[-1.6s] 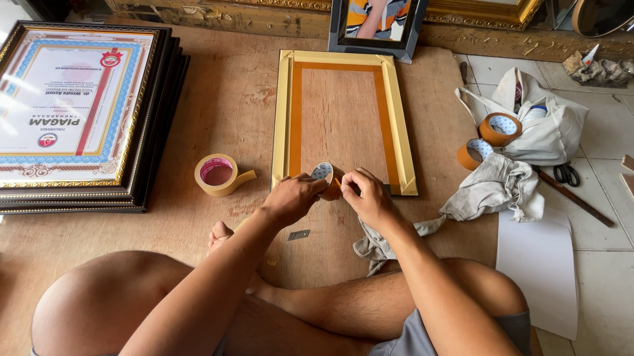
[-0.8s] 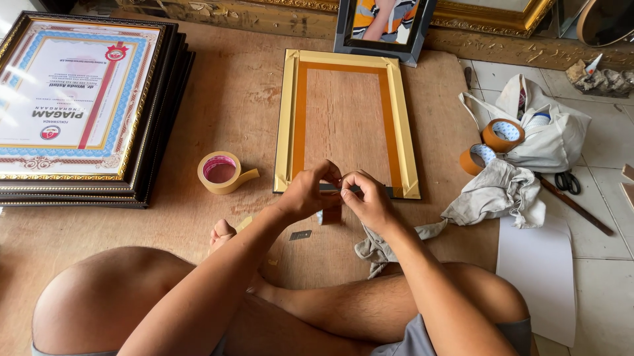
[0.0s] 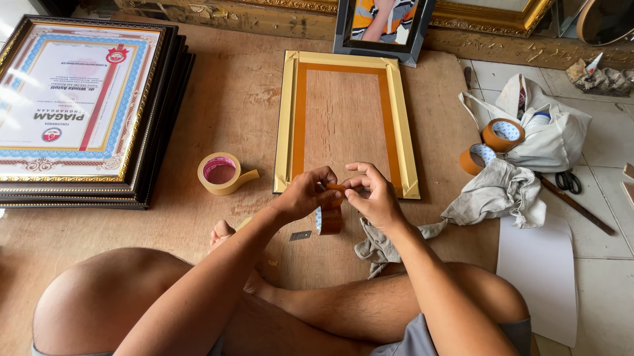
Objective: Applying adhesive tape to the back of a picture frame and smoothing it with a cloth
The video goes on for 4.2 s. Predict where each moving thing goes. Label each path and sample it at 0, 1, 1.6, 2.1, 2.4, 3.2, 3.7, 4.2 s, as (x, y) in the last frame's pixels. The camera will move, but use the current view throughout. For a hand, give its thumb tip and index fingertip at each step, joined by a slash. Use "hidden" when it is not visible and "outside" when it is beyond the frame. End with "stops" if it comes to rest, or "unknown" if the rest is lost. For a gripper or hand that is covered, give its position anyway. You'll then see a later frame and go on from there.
brown tape roll with blue-white core: (329, 218) (335, 208) (325, 196) (299, 175) (267, 170) (265, 167) (266, 167) (271, 177)
left hand: (339, 197)/(334, 191) (337, 205)/(334, 180) (331, 207)/(325, 187) (295, 179)/(300, 161) (264, 176)/(268, 150) (273, 167)/(270, 151) (284, 164)/(266, 148) (290, 178)/(271, 160)
right hand: (348, 192)/(348, 169) (344, 198)/(339, 187) (346, 186)/(349, 169) (392, 158)/(396, 159) (414, 164)/(420, 168) (402, 170)/(407, 169) (401, 175)/(407, 174) (399, 177)/(404, 177)

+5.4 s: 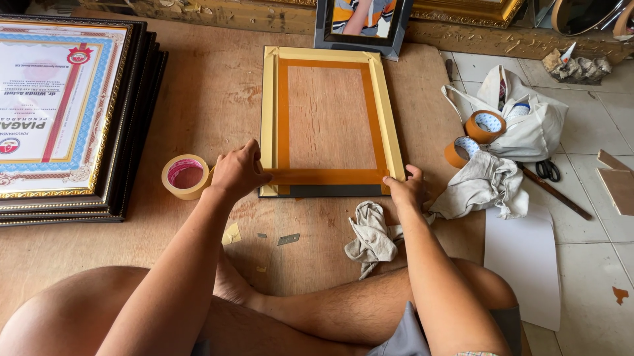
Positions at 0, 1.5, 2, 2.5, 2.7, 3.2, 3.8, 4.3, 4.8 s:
brown tape roll with blue-white core: (258, 175) (257, 175) (271, 137) (257, 151) (256, 156) (245, 159) (247, 171) (252, 178) (254, 174)
left hand: (273, 180)/(255, 160) (275, 179)/(256, 161) (286, 151)/(275, 126) (272, 161)/(259, 138) (271, 164)/(258, 142) (264, 164)/(248, 143) (261, 175)/(247, 155) (264, 181)/(253, 162) (266, 179)/(254, 161)
right hand: (384, 180)/(409, 168) (385, 176)/(407, 165) (387, 176)/(385, 159) (385, 171)/(381, 169) (387, 174)/(386, 176) (389, 173)/(399, 156) (387, 174)/(391, 158) (386, 178)/(401, 156) (386, 178)/(403, 157)

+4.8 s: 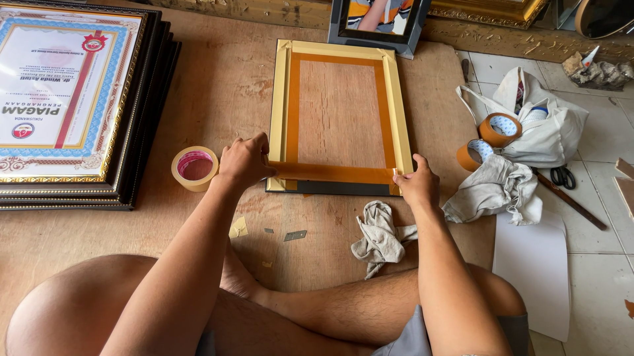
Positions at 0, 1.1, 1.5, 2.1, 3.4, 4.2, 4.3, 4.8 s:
brown tape roll with blue-white core: (263, 168) (264, 168) (267, 168) hidden hidden hidden hidden (284, 171)
small grey-white cloth: (380, 237) (380, 237) (381, 245) (383, 200) (367, 192) (356, 181) (354, 179) (362, 181)
left hand: (275, 173)/(264, 155) (275, 173)/(264, 157) (276, 173)/(265, 156) (278, 174)/(268, 157) (291, 180)/(271, 159) (289, 181)/(274, 159) (289, 183)/(274, 159) (298, 176)/(285, 155)
right hand: (396, 177)/(414, 157) (396, 183)/(425, 163) (368, 239)/(369, 222) (340, 204)/(335, 187) (322, 211)/(307, 183) (314, 202)/(293, 179) (308, 193)/(289, 176) (317, 196)/(294, 182)

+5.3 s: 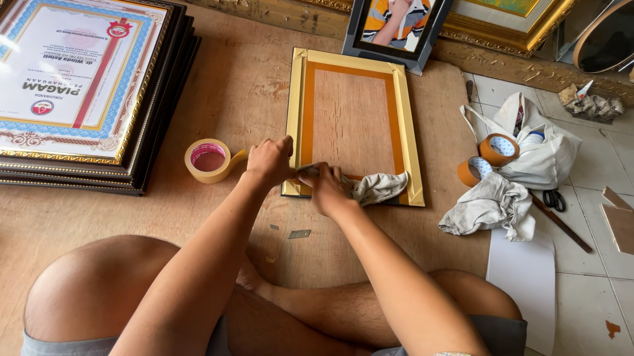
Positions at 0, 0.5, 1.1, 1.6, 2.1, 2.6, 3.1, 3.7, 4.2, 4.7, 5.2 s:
brown tape roll with blue-white core: (290, 166) hidden hidden hidden (300, 171) (310, 158) (317, 153) (315, 151) (316, 151) (306, 143) (272, 178)
small grey-white cloth: (371, 189) (385, 195) (363, 194) (387, 204) (382, 208) (382, 208) (382, 208) (382, 208) (382, 208) (382, 208) (373, 228)
small metal cutter blade: (299, 233) (299, 233) (299, 233) (299, 233) (296, 231) (317, 175) (305, 169) (304, 170) (304, 173) (313, 172) (327, 207)
left hand: (298, 177)/(288, 156) (295, 178)/(284, 158) (294, 177)/(284, 159) (294, 180)/(283, 160) (304, 178)/(302, 155) (300, 175)/(304, 150) (299, 174)/(303, 150) (298, 174)/(300, 151) (299, 174)/(300, 150) (295, 159)/(292, 136) (277, 197)/(274, 183)
right hand: (320, 190)/(298, 179) (342, 208)/(329, 186) (318, 206)/(299, 181) (348, 199)/(348, 202) (304, 231)/(304, 221) (318, 182)/(321, 177) (304, 171)/(310, 169) (308, 176)/(308, 171) (309, 177)/(308, 173) (319, 169)/(317, 165) (334, 216)/(331, 203)

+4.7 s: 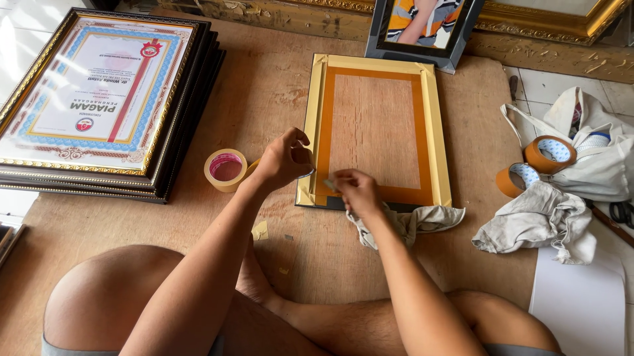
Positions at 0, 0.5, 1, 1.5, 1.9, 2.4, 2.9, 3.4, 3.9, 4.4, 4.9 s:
brown tape roll with blue-white core: (302, 162) (274, 196) (226, 218) stops
beige tape roll with pink core: (226, 170) (226, 170) (223, 173) (238, 167) (310, 189) (297, 198) (275, 192) (281, 197) stops
small grey-white cloth: (406, 222) (394, 245) (377, 266) stops
small metal cutter blade: (330, 184) (344, 221) (319, 247) stops
left hand: (310, 171)/(307, 148) (293, 209)/(291, 195) (274, 184)/(260, 166) (255, 174)/(254, 174) (323, 195)/(324, 186) (293, 212)/(302, 188) (303, 188)/(286, 176) (301, 198)/(291, 186) (299, 196)/(293, 184) stops
right hand: (334, 182)/(333, 177) (350, 231)/(348, 217) (345, 215)/(344, 211) (368, 222)/(373, 221) (344, 197)/(352, 186) (370, 197)/(380, 186) (436, 201)/(438, 197) (433, 203)/(434, 202) (433, 206)/(434, 205) (433, 207)/(434, 204) (432, 212)/(435, 205)

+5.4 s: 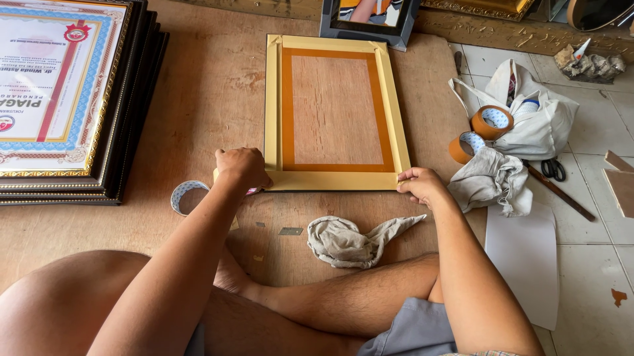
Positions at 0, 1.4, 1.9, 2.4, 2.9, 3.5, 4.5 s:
beige tape roll with pink core: (245, 184) (229, 181) (227, 179) stops
small grey-white cloth: (351, 241) (363, 234) (389, 232) (392, 231) (392, 235) (351, 223) (389, 221)
right hand: (398, 192)/(398, 179) (338, 219)/(330, 210) (319, 213)/(320, 189) (388, 206)/(392, 188) (358, 212)/(355, 184) (293, 204)/(283, 180) (384, 191)/(380, 185)

